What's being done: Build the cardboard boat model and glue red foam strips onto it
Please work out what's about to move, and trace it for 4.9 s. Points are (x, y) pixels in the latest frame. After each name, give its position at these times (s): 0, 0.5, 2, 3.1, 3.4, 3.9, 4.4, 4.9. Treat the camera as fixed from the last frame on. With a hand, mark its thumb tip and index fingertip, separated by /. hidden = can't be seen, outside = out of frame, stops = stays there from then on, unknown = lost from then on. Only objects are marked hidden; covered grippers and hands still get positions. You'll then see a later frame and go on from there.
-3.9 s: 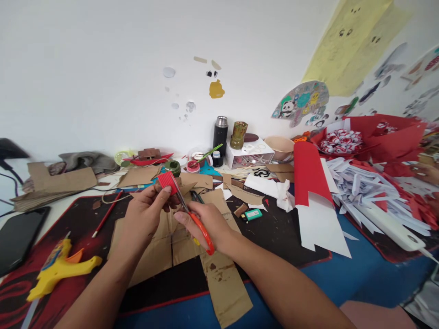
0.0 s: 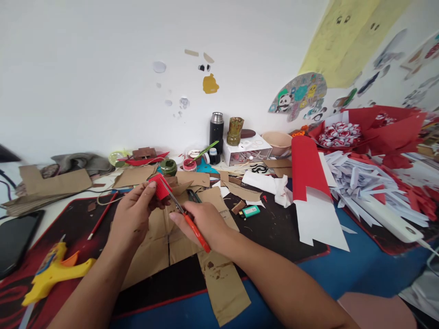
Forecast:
scissors with orange and yellow handles: (185, 214) (182, 215) (181, 215) (186, 214) (187, 213) (186, 213) (196, 193) (204, 189)
ribbed red foam piece: (160, 186) (159, 189) (161, 191) (170, 196) (171, 196) (170, 195) (162, 193) (182, 232)
left hand: (157, 182)/(161, 190) (158, 184)/(158, 193) (162, 186)/(161, 196) (172, 189)/(172, 197) (173, 189)/(172, 195) (176, 190)/(173, 196) (165, 187)/(164, 196) (185, 215)/(186, 218)
right hand: (170, 217)/(188, 222) (160, 226)/(177, 225) (162, 236)/(181, 227) (167, 215)/(184, 224) (166, 214)/(185, 224) (166, 214)/(185, 224) (185, 189)/(189, 205) (197, 177)/(192, 195)

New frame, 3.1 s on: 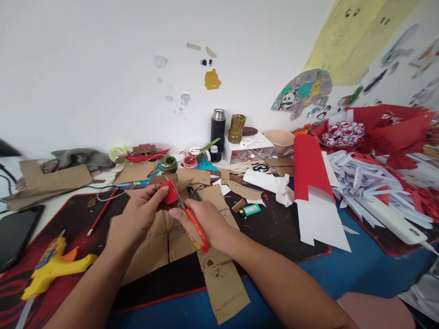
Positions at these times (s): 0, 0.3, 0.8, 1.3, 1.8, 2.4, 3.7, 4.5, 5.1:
scissors with orange and yellow handles: (186, 211) (186, 210) (186, 211) (196, 191) (204, 187) (202, 188) (201, 189) stops
ribbed red foam piece: (169, 193) (170, 193) (170, 192) (161, 190) (182, 229) (182, 229) (182, 229) (183, 229) (174, 195)
left hand: (172, 186)/(172, 194) (173, 186)/(172, 192) (176, 187)/(173, 194) (164, 184)/(164, 193) (185, 212)/(186, 215) (173, 208)/(174, 210) (176, 229)/(176, 223) (174, 229)/(178, 225) (175, 197)/(174, 196)
right hand: (166, 212)/(184, 222) (166, 211)/(184, 222) (166, 212)/(184, 222) (185, 187)/(189, 203) (198, 174)/(192, 192) (195, 178)/(189, 194) (193, 179)/(188, 195) (189, 183)/(188, 198) (186, 187)/(188, 199)

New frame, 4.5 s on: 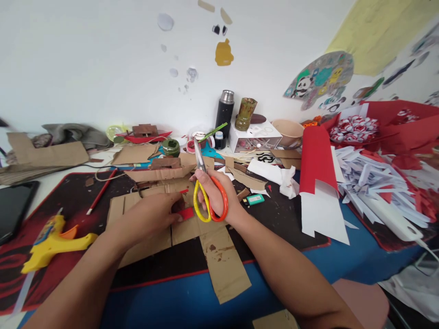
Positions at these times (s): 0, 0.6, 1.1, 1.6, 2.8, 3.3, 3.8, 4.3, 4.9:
ribbed red foam piece: (186, 214) (180, 179) (187, 183) (190, 184) (189, 184) (189, 185) (191, 186) stops
left hand: (176, 214)/(180, 210) (180, 181)/(178, 180) (191, 187)/(186, 188) (175, 188)/(177, 185) unknown
right hand: (195, 168)/(192, 184) (192, 171)/(192, 185) (182, 182)/(193, 192) (185, 177)/(201, 189) (185, 179)/(197, 189) (185, 181)/(196, 190) (182, 181)/(195, 191) (183, 180)/(196, 191) (186, 179)/(194, 188)

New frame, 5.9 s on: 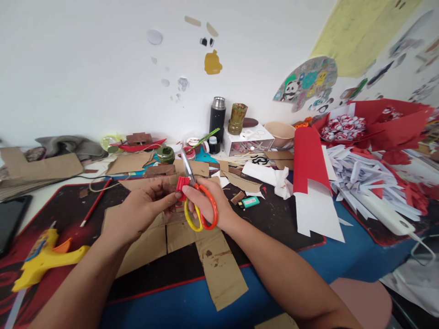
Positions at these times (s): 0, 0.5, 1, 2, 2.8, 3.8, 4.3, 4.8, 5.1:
ribbed red foam piece: (183, 187) (182, 188) (181, 189) (183, 194) (183, 196) stops
left hand: (185, 194)/(182, 195) (188, 196)/(185, 193) (187, 197)/(186, 195) (187, 201)/(183, 204) (187, 204)/(185, 204) (187, 210)/(183, 211) (186, 206)/(184, 204) stops

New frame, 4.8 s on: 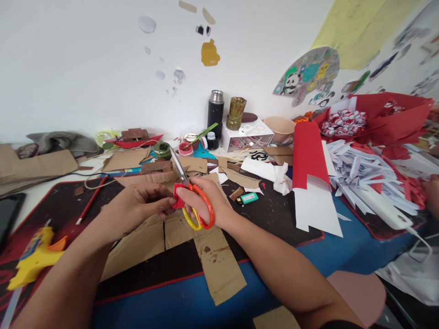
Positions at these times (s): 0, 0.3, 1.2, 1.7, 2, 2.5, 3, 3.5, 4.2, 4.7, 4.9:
scissors with orange and yellow handles: (189, 186) (190, 185) (175, 192) (175, 195) (175, 197) (176, 199) stops
ribbed red foam piece: (179, 196) (179, 194) (132, 159) (141, 162) (147, 163) (152, 165) stops
left hand: (180, 203)/(180, 202) (181, 201)/(180, 200) (137, 165)/(132, 170) (145, 167)/(140, 172) (151, 171)/(146, 176) (157, 172)/(152, 179) stops
right hand: (170, 192)/(184, 198) (169, 189)/(183, 198) (171, 194)/(156, 201) unknown

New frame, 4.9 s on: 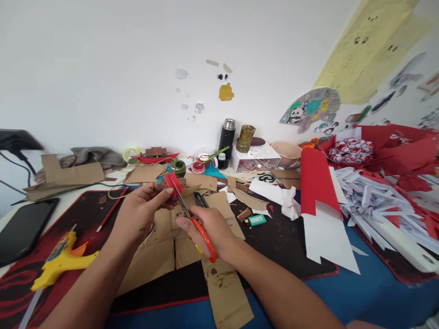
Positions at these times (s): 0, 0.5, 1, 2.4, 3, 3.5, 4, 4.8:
scissors with orange and yellow handles: (189, 217) (190, 217) (190, 216) (190, 216) (189, 217) (188, 219) (187, 221) (182, 226)
ribbed red foam piece: (173, 184) (174, 185) (174, 185) (174, 187) (174, 188) (175, 191) stops
left hand: (177, 190)/(171, 194) (178, 191)/(173, 194) (179, 191)/(172, 194) (180, 194)/(173, 196) (179, 193)/(172, 197) (181, 196)/(174, 198) stops
right hand: (176, 222)/(189, 229) (177, 222)/(194, 229) (177, 221)/(197, 228) (172, 223)/(194, 230) (167, 226)/(188, 234) (168, 225)/(186, 235) (166, 231)/(183, 236) (162, 249)/(171, 236)

